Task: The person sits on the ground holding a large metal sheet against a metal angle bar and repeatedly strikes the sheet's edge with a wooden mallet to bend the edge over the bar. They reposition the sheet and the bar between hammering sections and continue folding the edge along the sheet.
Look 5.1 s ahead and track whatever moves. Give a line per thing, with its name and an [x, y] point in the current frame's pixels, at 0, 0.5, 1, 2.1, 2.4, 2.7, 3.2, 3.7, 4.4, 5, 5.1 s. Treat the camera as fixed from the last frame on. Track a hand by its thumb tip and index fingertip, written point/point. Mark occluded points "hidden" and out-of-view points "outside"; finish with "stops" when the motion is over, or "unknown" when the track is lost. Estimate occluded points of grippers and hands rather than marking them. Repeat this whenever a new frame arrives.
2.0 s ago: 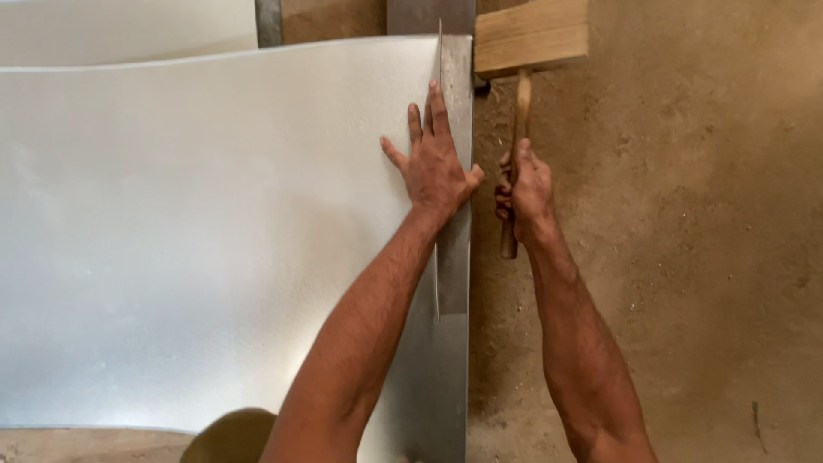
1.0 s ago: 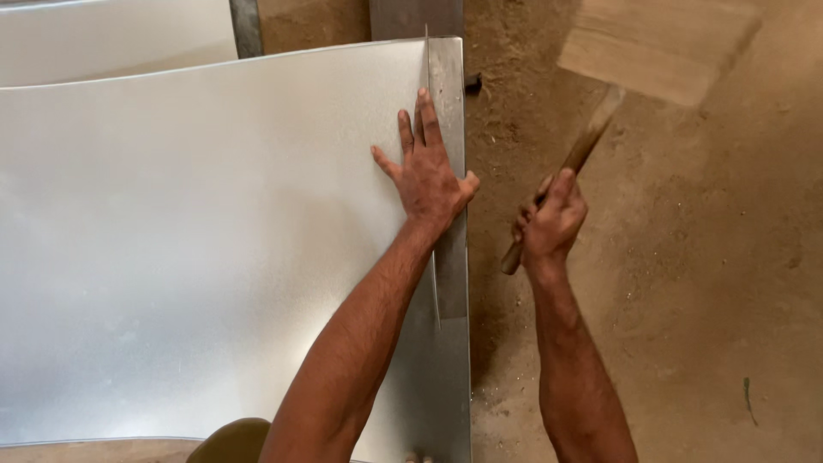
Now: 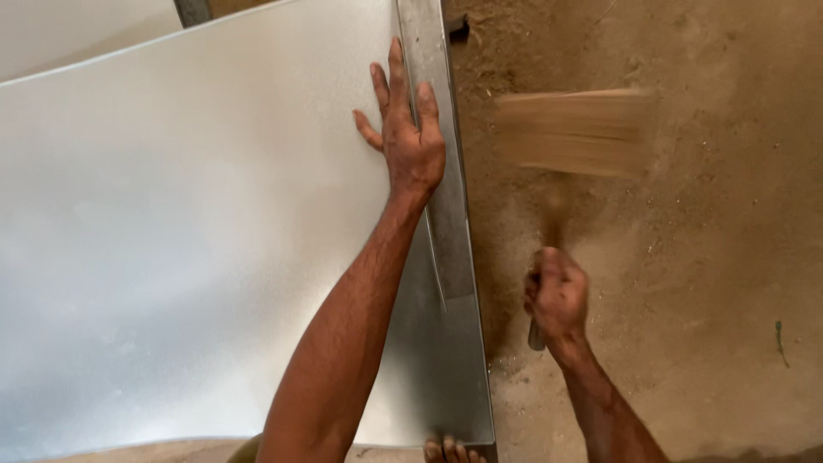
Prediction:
wooden mallet: [568, 148] [565, 202] [583, 256] [521, 140] [522, 106] [529, 17] outside [690, 130] [555, 372] stops
metal angle bar: [440, 144] [440, 155] [435, 171] [422, 139] [422, 134] [419, 131] [415, 130] [425, 199] [578, 364] outside outside
left hand: [429, 92]/[395, 50] [469, 110]/[395, 51] [463, 109]/[394, 51] [433, 92]/[403, 48] [433, 96]/[401, 44] [486, 128]/[400, 47] [480, 133]/[399, 42] [441, 63]/[392, 12] [448, 391]/[459, 331] outside outside
right hand: [542, 259]/[529, 282] [547, 301]/[532, 320] [542, 340]/[530, 334] [527, 243]/[521, 268] [526, 210]/[519, 246] [534, 174]/[520, 210] [524, 120]/[518, 158] [596, 237]/[557, 271] [568, 313]/[561, 297] [488, 280]/[492, 266] [477, 267]/[484, 253]

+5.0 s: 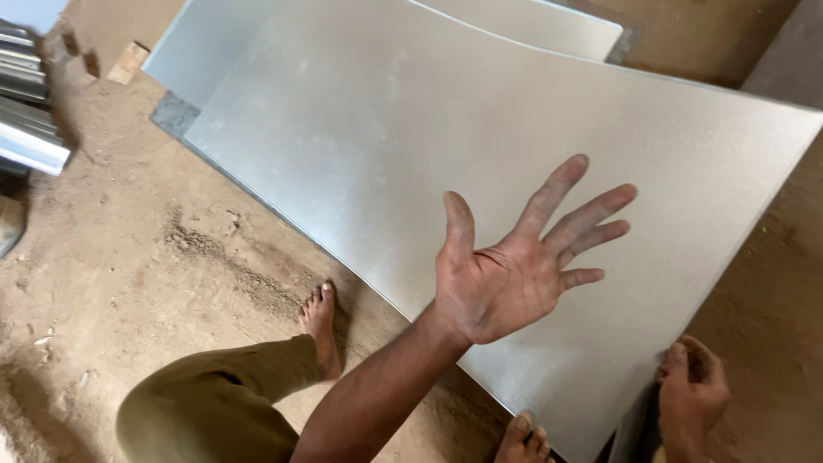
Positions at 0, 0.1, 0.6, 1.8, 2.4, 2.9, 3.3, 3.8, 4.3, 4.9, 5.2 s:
large metal sheet: [476, 174] [476, 174] [476, 174] [476, 174] [476, 174] [460, 185] [642, 160] [661, 146] [617, 138] [565, 186] [567, 191]
left hand: [444, 199]/[573, 163] [410, 201]/[558, 152] [313, 196]/[508, 109] [389, 236]/[584, 161] [464, 247]/[473, 229] [432, 312]/[433, 314] [502, 286]/[500, 285] [399, 268]/[392, 270] [427, 262]/[428, 268] [379, 298]/[376, 299] [379, 285]/[374, 284]
right hand: [678, 351]/[683, 348] [679, 333]/[687, 331] [601, 336]/[619, 313] [504, 357]/[495, 308] [602, 308]/[629, 286] [703, 279]/[696, 296] outside [652, 374]/[656, 383] [709, 313]/[723, 299] [608, 393]/[637, 376] [615, 414]/[642, 406]

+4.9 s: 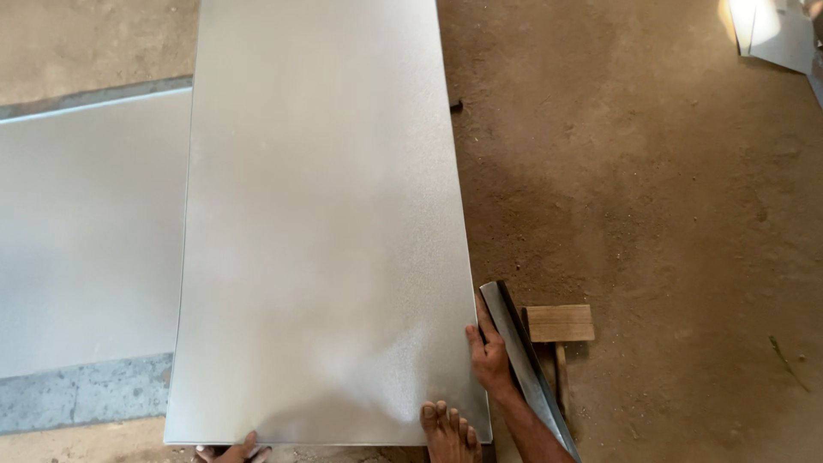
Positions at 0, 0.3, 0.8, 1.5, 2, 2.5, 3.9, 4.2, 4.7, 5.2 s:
wooden mallet: [559, 328] [559, 328] [559, 328] [566, 366] [539, 435] outside outside [567, 429] [525, 220] [498, 234]
metal angle bar: [525, 367] [525, 367] [517, 330] [458, 297] [461, 314] [469, 325] [468, 330] [462, 323] [465, 316] [459, 314]
large metal sheet: [324, 206] [327, 209] [316, 254] stops
left hand: [264, 411]/[265, 414] [255, 400]/[251, 402] [457, 291]/[435, 252] [449, 295]/[435, 249] [488, 353]/[478, 300] [482, 347]/[481, 299] [485, 347]/[481, 298] [495, 340]/[466, 280] [477, 294]/[439, 237] [476, 295]/[437, 236]
right hand: [468, 326]/[477, 297] [489, 336]/[500, 314] [533, 363]/[530, 359] outside outside outside outside outside [523, 299]/[512, 320] [523, 309]/[515, 334]

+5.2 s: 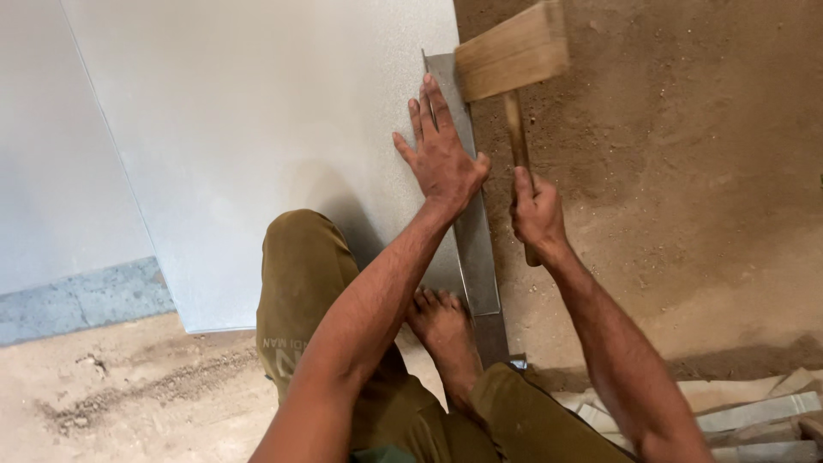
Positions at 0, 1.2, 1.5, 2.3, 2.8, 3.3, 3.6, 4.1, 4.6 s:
wooden mallet: [512, 67] [681, 113] [606, 136] [668, 173] [542, 188] [537, 226] [666, 252] [704, 291] [558, 273]
left hand: [482, 154]/[426, 79] [490, 211]/[440, 141] [491, 212]/[441, 143] [475, 118]/[426, 52] [476, 117]/[430, 55] unknown
right hand: [542, 168]/[530, 198] [577, 214]/[552, 240] [558, 230]/[542, 257] [588, 251]/[569, 278] [552, 265]/[547, 293] [561, 296]/[552, 317] [598, 312]/[573, 322] [585, 332]/[569, 347] [417, 313]/[412, 296]

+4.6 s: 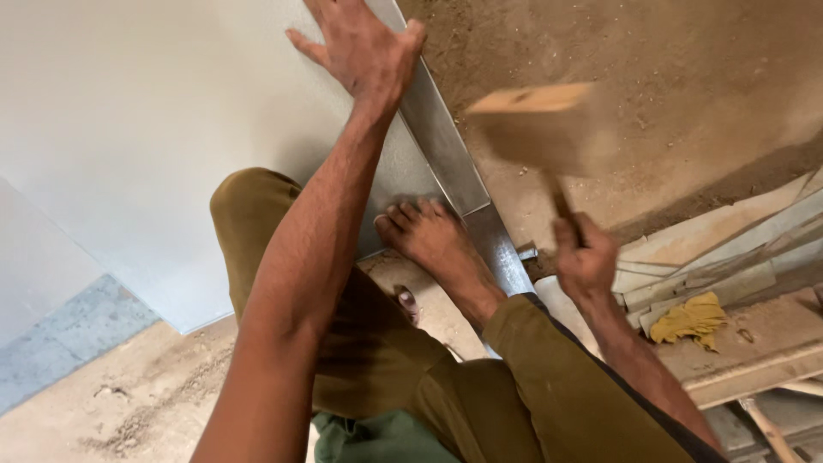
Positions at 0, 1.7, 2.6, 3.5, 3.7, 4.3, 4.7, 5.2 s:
wooden mallet: [538, 136] [493, 46] outside outside outside outside outside outside
metal angle bar: [414, 85] [403, 65] [396, 58] outside outside outside outside outside
left hand: [411, 26]/outside outside outside [362, 78]/[307, 11] outside outside outside outside
right hand: [397, 236]/[386, 219] [493, 160]/[498, 186] outside/[491, 50] [434, 87]/[459, 103] [436, 109]/[466, 113] outside/[473, 41] outside outside

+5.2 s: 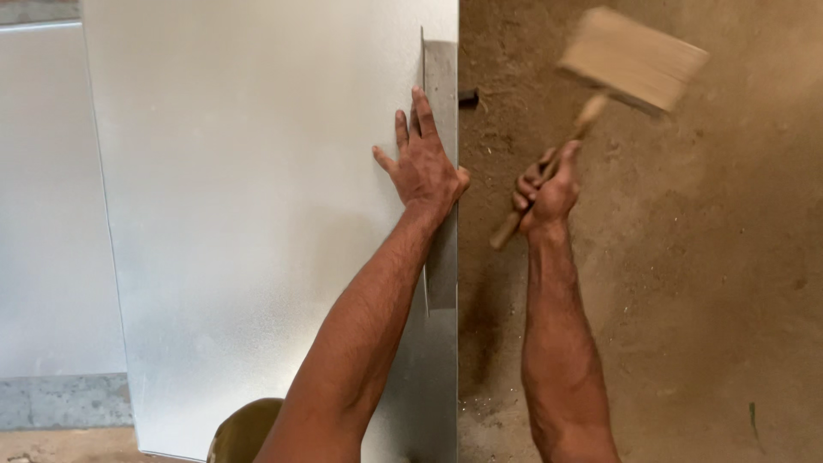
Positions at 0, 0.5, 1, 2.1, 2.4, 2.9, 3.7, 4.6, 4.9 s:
wooden mallet: [624, 72] [510, 68] [651, 94] [674, 129] [638, 102] [564, 82] [518, 115] [534, 131] [558, 132]
left hand: [458, 175]/[415, 90] [456, 172]/[415, 86] [456, 171]/[416, 86] [469, 210]/[417, 137] [460, 210]/[419, 134] [465, 212]/[420, 135] [460, 210]/[421, 133] [464, 209]/[422, 135] [466, 207]/[424, 134]
right hand: [568, 145]/[534, 164] [536, 142]/[515, 170] [570, 150]/[536, 168] [588, 185]/[552, 202] [571, 168]/[540, 194] [551, 164]/[530, 195] [542, 188]/[526, 218] [541, 215]/[524, 246] [535, 219]/[520, 248]

